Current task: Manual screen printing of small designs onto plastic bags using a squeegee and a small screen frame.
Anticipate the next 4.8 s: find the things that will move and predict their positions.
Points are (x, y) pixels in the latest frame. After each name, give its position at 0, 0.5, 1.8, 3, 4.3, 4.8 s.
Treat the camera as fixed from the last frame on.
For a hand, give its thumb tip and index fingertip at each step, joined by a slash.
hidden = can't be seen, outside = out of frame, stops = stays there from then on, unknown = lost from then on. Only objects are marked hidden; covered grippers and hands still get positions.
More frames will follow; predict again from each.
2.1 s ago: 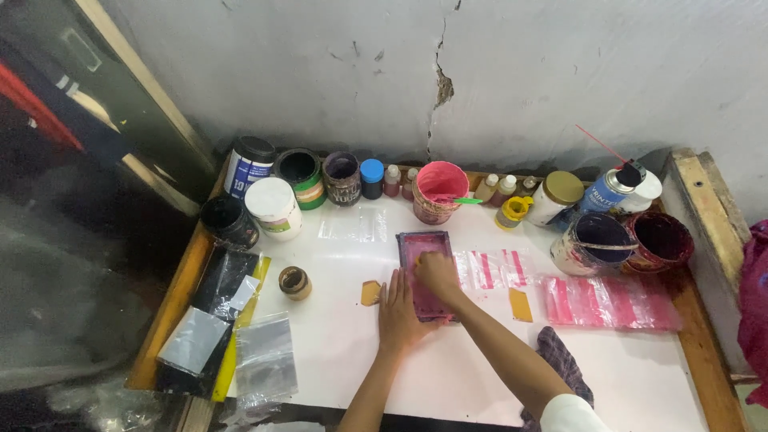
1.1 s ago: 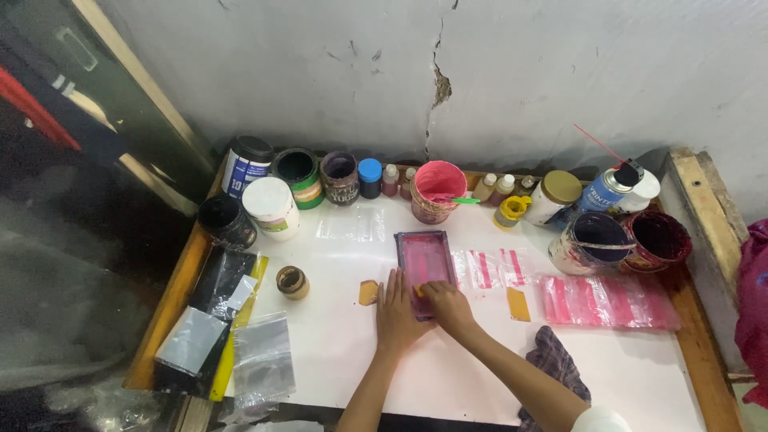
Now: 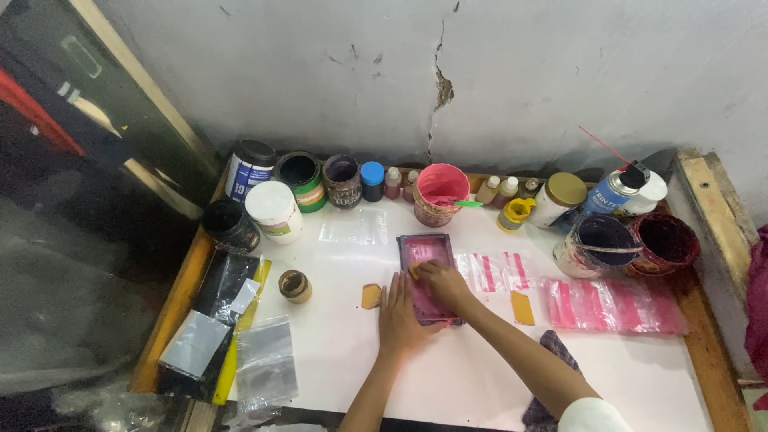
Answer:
small yellow squeegee: (415, 272) (430, 305) hidden (433, 310) hidden hidden
right hand: (425, 282)/(413, 271) (437, 305)/(425, 307) (437, 252)/(424, 248) (437, 313)/(433, 309) (426, 260)/(430, 262) (425, 256)/(428, 268)

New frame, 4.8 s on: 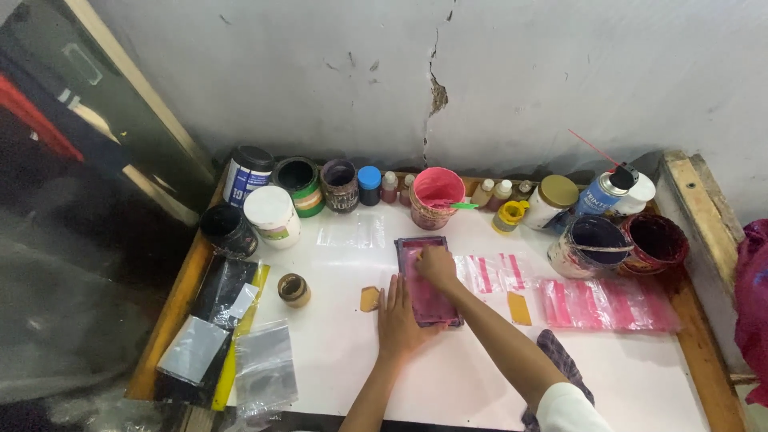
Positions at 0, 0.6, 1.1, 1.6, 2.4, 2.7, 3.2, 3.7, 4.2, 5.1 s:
small yellow squeegee: hidden (419, 260) (423, 309) (421, 308) (419, 306) (424, 284) (426, 263) (431, 304) (431, 304) hidden
left hand: (448, 324)/(405, 276) (450, 325)/(406, 277) (441, 329)/(408, 280) (446, 328)/(407, 278) (442, 327)/(408, 280) (447, 328)/(409, 280) (449, 328)/(409, 277) (443, 328)/(407, 278) (410, 285)/(406, 260) (408, 282)/(403, 263)
right hand: (422, 259)/(426, 270) (421, 264)/(420, 264) (432, 310)/(425, 310) (420, 252)/(410, 251) (424, 314)/(422, 312) (432, 286)/(431, 286) (431, 269)/(424, 265) (436, 309)/(430, 306) (434, 308)/(430, 304) (426, 264)/(433, 272)

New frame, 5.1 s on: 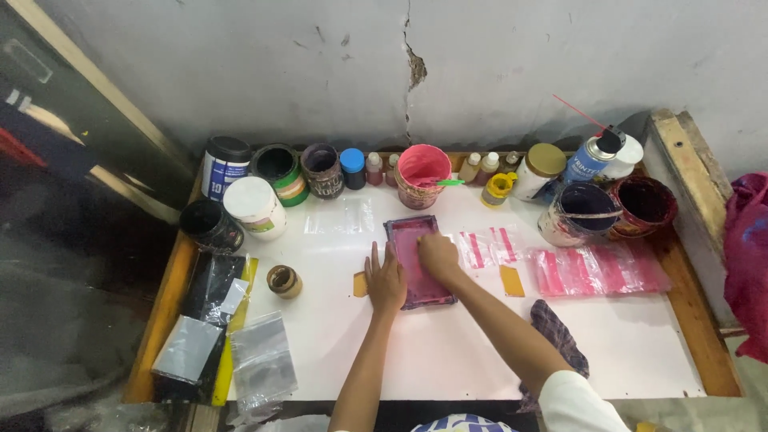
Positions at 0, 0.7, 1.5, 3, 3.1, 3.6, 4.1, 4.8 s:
small yellow squeegee: hidden hidden (409, 244) (421, 275) (423, 281) (423, 297) (429, 290) (408, 244)
right hand: (417, 245)/(424, 252) (404, 252)/(409, 256) (415, 248)/(411, 249) (430, 279)/(423, 279) (434, 285)/(427, 286) (426, 297)/(426, 297) (424, 287)/(421, 284) (413, 249)/(406, 243)

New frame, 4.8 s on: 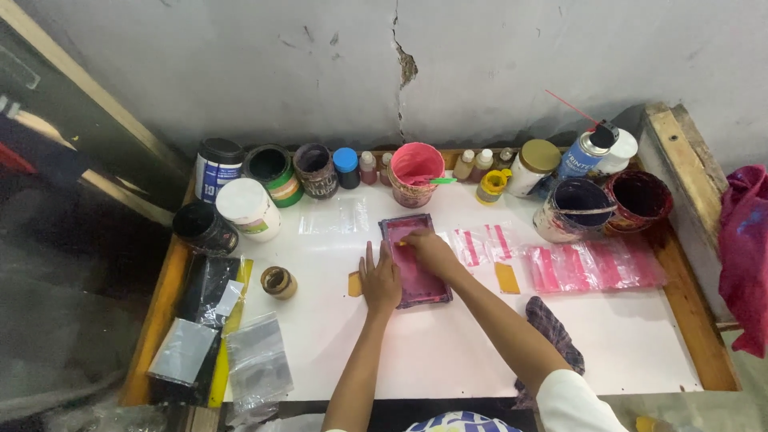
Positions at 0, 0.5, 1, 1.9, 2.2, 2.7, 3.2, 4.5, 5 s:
small yellow squeegee: (402, 242) (407, 270) (413, 258) (423, 288) (425, 296) (439, 296) stops
left hand: (392, 264)/(387, 244) (394, 265)/(388, 243) (393, 265)/(387, 246) (393, 264)/(387, 242) (393, 263)/(387, 243) (390, 263)/(387, 247) (403, 269)/(391, 257) (393, 268)/(387, 256) (385, 272)/(381, 260)
right hand: (406, 247)/(400, 241) (415, 273)/(410, 273) (422, 263)/(416, 261) (431, 288)/(424, 287) (431, 298)/(425, 297) (461, 267)/(468, 252) (489, 262)/(518, 245) stops

